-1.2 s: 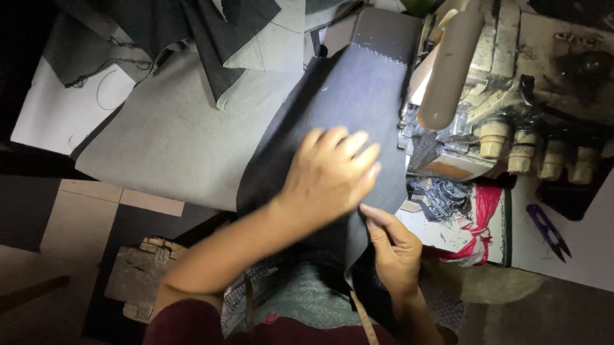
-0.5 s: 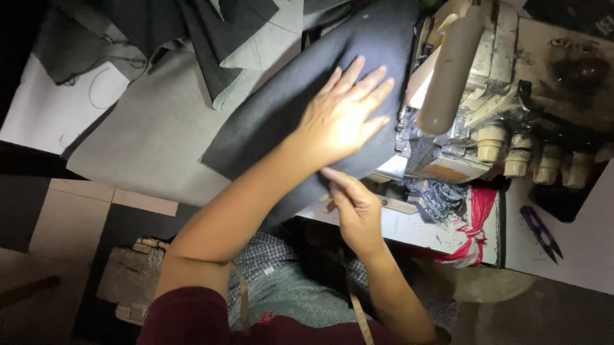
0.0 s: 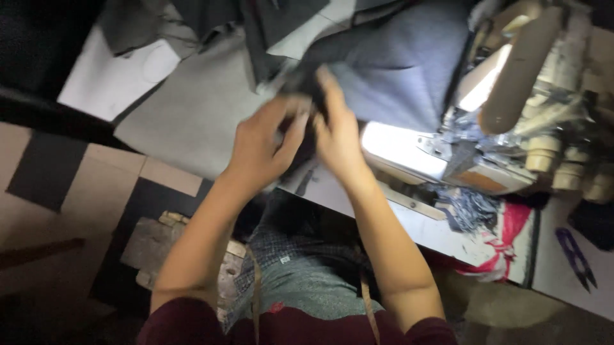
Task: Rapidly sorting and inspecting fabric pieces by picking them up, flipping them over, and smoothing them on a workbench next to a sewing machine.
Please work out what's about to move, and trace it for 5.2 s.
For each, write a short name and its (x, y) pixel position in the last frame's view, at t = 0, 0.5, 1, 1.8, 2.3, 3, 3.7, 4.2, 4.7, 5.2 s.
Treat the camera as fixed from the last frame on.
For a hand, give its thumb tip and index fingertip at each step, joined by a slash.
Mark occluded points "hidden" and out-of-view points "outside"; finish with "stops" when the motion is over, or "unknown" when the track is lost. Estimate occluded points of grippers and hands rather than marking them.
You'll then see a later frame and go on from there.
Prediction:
dark denim fabric piece: (393, 72) (401, 61) (401, 61) (401, 61) (401, 61) (401, 61) (401, 61) (390, 67) (377, 73) (362, 81)
dark denim piece with light gray reverse: (197, 115) (206, 115) (192, 118) (360, 206) (389, 188) (381, 160) (392, 115) (402, 74) (389, 110) (382, 201)
left hand: (302, 120)/(304, 115) (271, 158)/(270, 153) (268, 174)/(241, 121) (409, 150)/(402, 142) (439, 125)/(429, 121) (424, 190)/(419, 153) (430, 150)/(440, 91) (441, 108)/(455, 48) (374, 81)/(366, 61) (362, 236)/(352, 221)
right hand: (315, 110)/(323, 72) (309, 86)/(303, 67) (270, 139)/(250, 130) (419, 219)/(432, 199) (446, 203)/(444, 185) (436, 214)/(431, 200) (427, 190)/(437, 172) (433, 173)/(437, 161) (422, 192)/(414, 182) (452, 183)/(443, 192)

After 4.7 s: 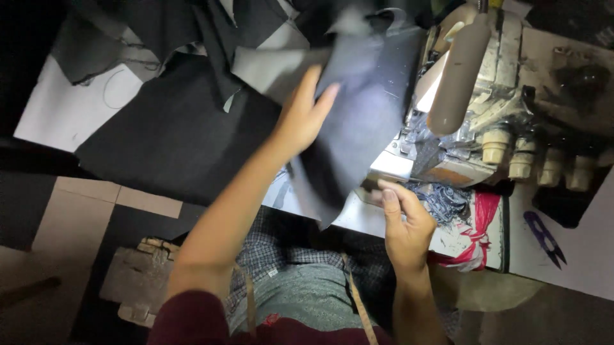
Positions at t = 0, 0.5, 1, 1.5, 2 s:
dark denim fabric piece: (335, 80) (321, 89) (322, 76) hidden hidden
dark denim piece with light gray reverse: (350, 115) (352, 204) (325, 172) (288, 9) (288, 9)
left hand: (333, 89)/(324, 70) (333, 242)/(322, 229) (253, 72)/(270, 81) unknown
right hand: (388, 192)/(381, 183) (419, 179)/(411, 189) (407, 194)/(403, 187) (398, 196)/(396, 189) (394, 200)/(392, 195)

